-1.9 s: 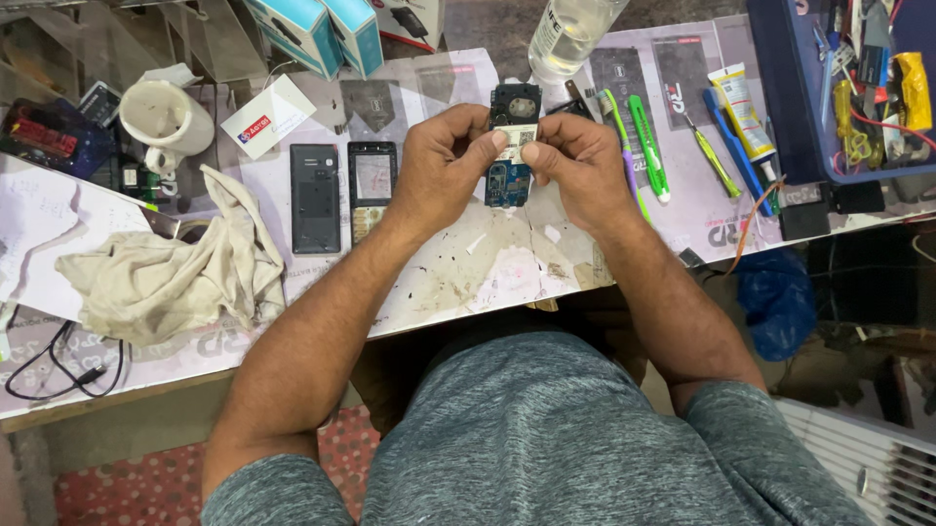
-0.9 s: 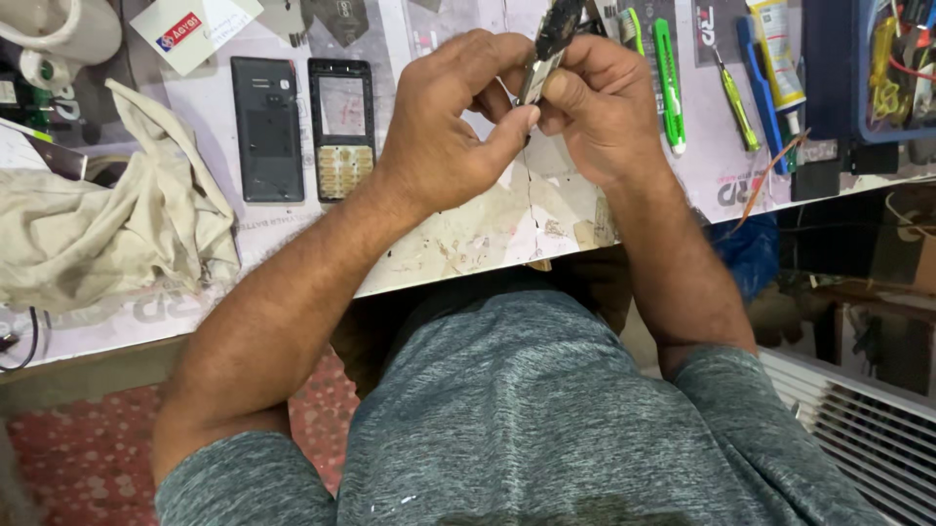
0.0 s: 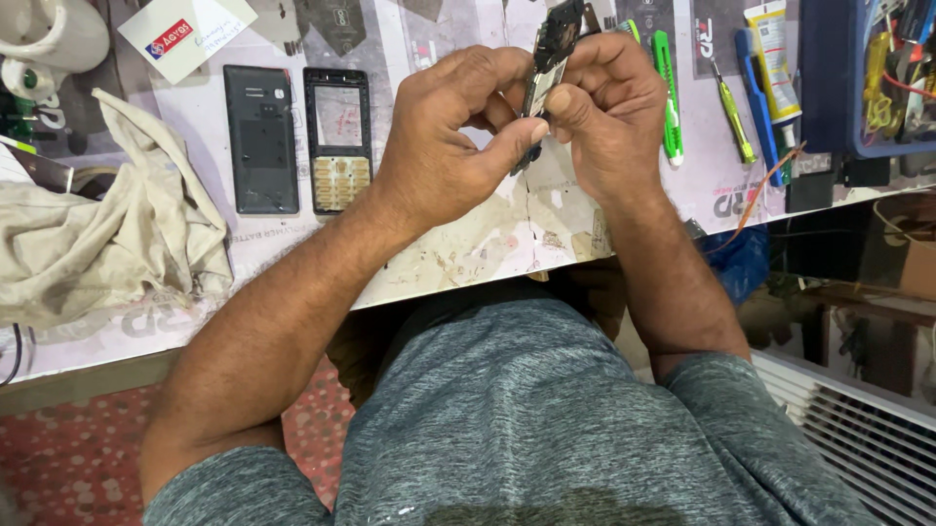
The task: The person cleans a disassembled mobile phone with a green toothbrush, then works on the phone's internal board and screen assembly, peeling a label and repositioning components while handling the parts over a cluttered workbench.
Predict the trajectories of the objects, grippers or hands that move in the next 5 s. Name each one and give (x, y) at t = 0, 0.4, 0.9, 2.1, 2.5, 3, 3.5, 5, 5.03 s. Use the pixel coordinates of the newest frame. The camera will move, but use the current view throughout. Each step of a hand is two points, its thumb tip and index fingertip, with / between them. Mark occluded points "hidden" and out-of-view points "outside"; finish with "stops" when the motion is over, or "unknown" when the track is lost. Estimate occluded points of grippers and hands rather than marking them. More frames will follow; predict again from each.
blue phone circuit board with screen and white label: (543, 89) (542, 93) (539, 97) (523, 119) (507, 123) (495, 119) (491, 121) (521, 122) (521, 122)
left hand: (539, 124)/(540, 71) (542, 122)/(536, 78) (530, 110)/(528, 72) (505, 156)/(513, 65) (466, 96)/(495, 72) (452, 81)/(493, 52) (449, 85)/(492, 47) (498, 156)/(505, 74) (498, 155)/(505, 75)
right hand: (558, 93)/(568, 64) (558, 101)/(572, 78) (556, 107)/(571, 80) (507, 156)/(548, 104) (542, 142)/(538, 112) (547, 132)/(532, 117) (538, 139)/(531, 126) (520, 155)/(544, 104) (519, 155)/(543, 102)

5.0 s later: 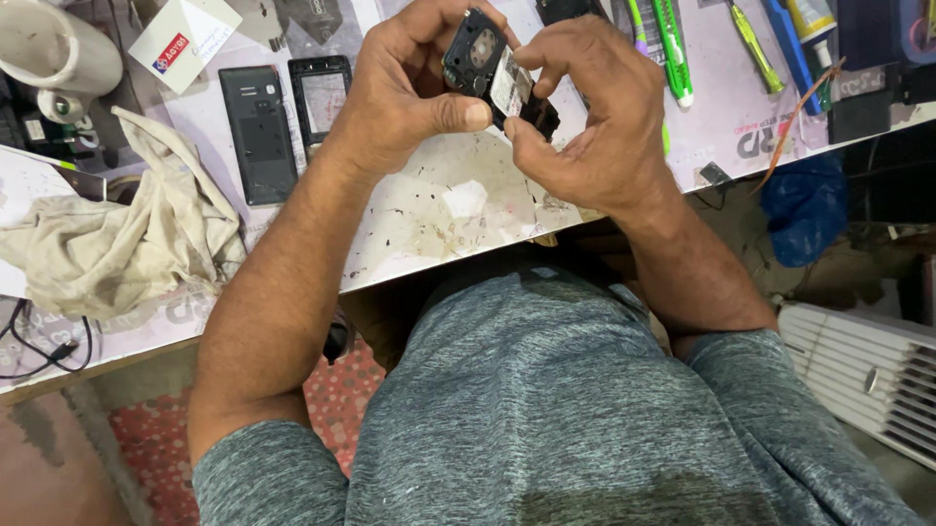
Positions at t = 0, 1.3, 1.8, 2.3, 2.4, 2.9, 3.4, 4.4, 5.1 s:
blue phone circuit board with screen and white label: (509, 85) (527, 103) (533, 101) (528, 101) (528, 101) (529, 105) (530, 114) (531, 127) (529, 130)
left hand: (487, 122)/(488, 38) (509, 131)/(522, 35) (497, 93)/(527, 51) (498, 108)/(516, 64) (499, 109)/(517, 63) (508, 118)/(526, 40) (504, 137)/(527, 49) (505, 157)/(532, 58) (497, 155)/(530, 60)
right hand: (514, 120)/(526, 60) (530, 140)/(546, 82) (554, 115)/(556, 86) (546, 119)/(552, 89) (545, 120)/(551, 90) (543, 128)/(549, 96) (538, 136)/(549, 107) (535, 160)/(546, 121) (545, 154)/(557, 106)

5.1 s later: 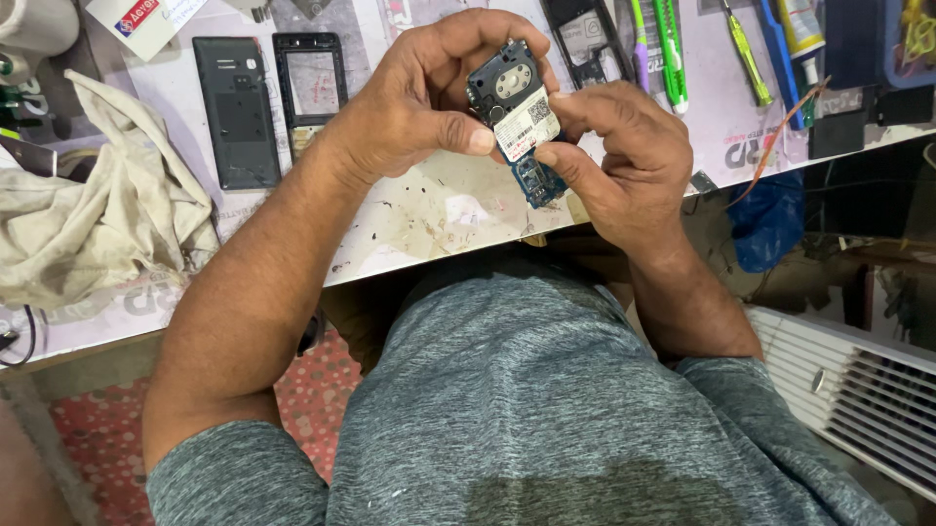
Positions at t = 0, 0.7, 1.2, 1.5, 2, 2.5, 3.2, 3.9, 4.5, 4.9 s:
blue phone circuit board with screen and white label: (525, 127) (523, 128) (522, 127) (529, 116) (530, 113) (530, 110) (532, 108) (544, 116) (527, 77) (526, 70)
left hand: (492, 151)/(529, 54) (490, 153)/(522, 56) (494, 155)/(519, 56) (503, 146)/(522, 48) (510, 147)/(526, 50) (509, 143)/(524, 49) (500, 133)/(519, 42) (510, 132)/(515, 92) (515, 101)/(541, 79) (511, 95)/(537, 67)
right hand: (538, 152)/(554, 104) (533, 148)/(556, 104) (535, 152)/(559, 107) (512, 158)/(559, 103) (513, 151)/(554, 105) (516, 147)/(553, 104) (517, 148)/(561, 88) (543, 131)/(602, 61) (543, 95)/(599, 63) (521, 102)/(547, 69)

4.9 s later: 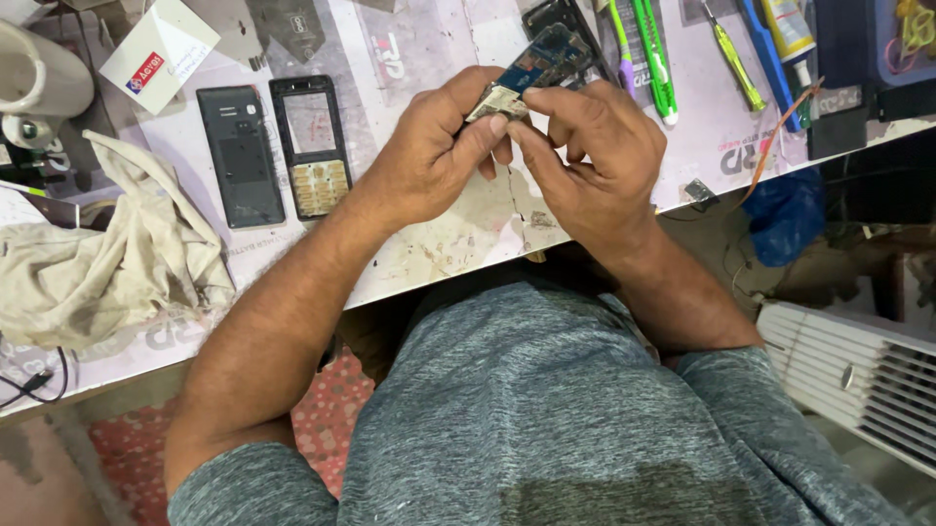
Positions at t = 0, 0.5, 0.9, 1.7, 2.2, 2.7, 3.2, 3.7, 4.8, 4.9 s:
blue phone circuit board with screen and white label: (515, 92) (516, 96) (514, 103) (517, 114) (522, 116) stops
left hand: (503, 117)/(527, 87) (497, 124)/(531, 86) (493, 130)/(527, 94) (491, 141)/(515, 110) (506, 134)/(508, 114) (507, 131)/(506, 116) (509, 132)/(509, 123) (505, 130)/(507, 121) (511, 136)/(510, 119) (511, 136)/(509, 120)
right hand: (513, 124)/(534, 93) (514, 119)/(530, 101) (510, 127)/(527, 112) (508, 140)/(536, 103) (511, 131)/(537, 110) (504, 133)/(532, 113) stops

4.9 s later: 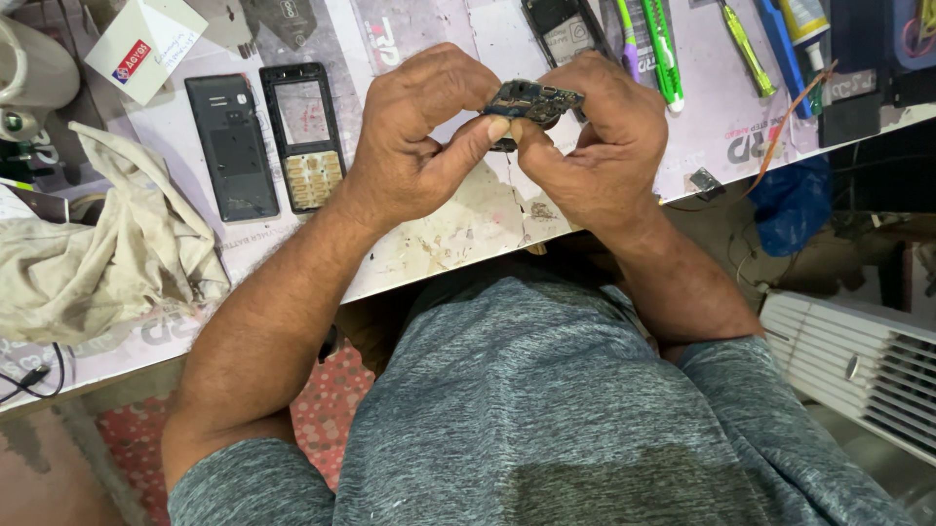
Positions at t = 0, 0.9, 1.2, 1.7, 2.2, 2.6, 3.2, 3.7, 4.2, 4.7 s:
blue phone circuit board with screen and white label: (522, 108) (509, 99) (510, 100) (510, 101) (469, 67) (470, 71) (477, 71) (496, 82) (522, 62) (521, 61)
left hand: (510, 126)/(508, 108) (496, 108)/(492, 96) (497, 109)/(495, 100) (497, 109)/(495, 100) (451, 77)/(454, 68) (450, 78)/(457, 63) (460, 82)/(466, 68) (481, 86)/(480, 83) (490, 86)/(484, 93) (486, 85)/(478, 91)
right hand: (518, 120)/(529, 101) (516, 121)/(518, 103) (515, 120)/(524, 112) (515, 118)/(529, 109) (498, 129)/(508, 101) (501, 116)/(515, 107) (508, 106)/(524, 116) (507, 99)/(507, 78) (528, 86)/(532, 71) (527, 88)/(528, 71)

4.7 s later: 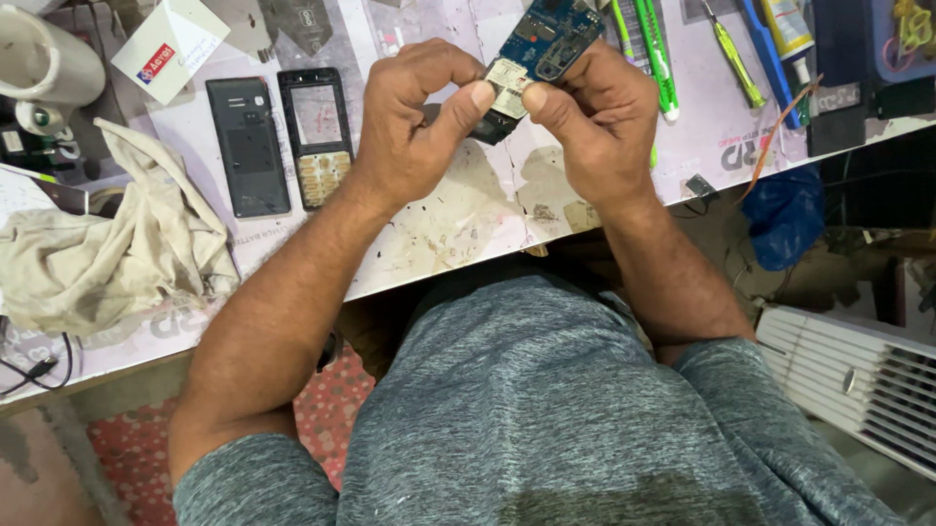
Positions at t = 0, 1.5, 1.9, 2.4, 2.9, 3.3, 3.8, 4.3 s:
blue phone circuit board with screen and white label: (525, 70) (510, 131) (500, 118) (542, 70) (521, 100) stops
left hand: (492, 91)/(483, 98) (466, 78)/(495, 36) (456, 55)/(472, 21) (499, 98)/(491, 60) (489, 115)/(482, 90) (498, 120)/(492, 99) stops
right hand: (531, 96)/(531, 80) (504, 143)/(523, 115) (504, 140)/(523, 110) (544, 94)/(545, 74) (529, 110)/(544, 86) (522, 121)/(548, 100) (524, 116)/(543, 105) (520, 113)/(543, 92)

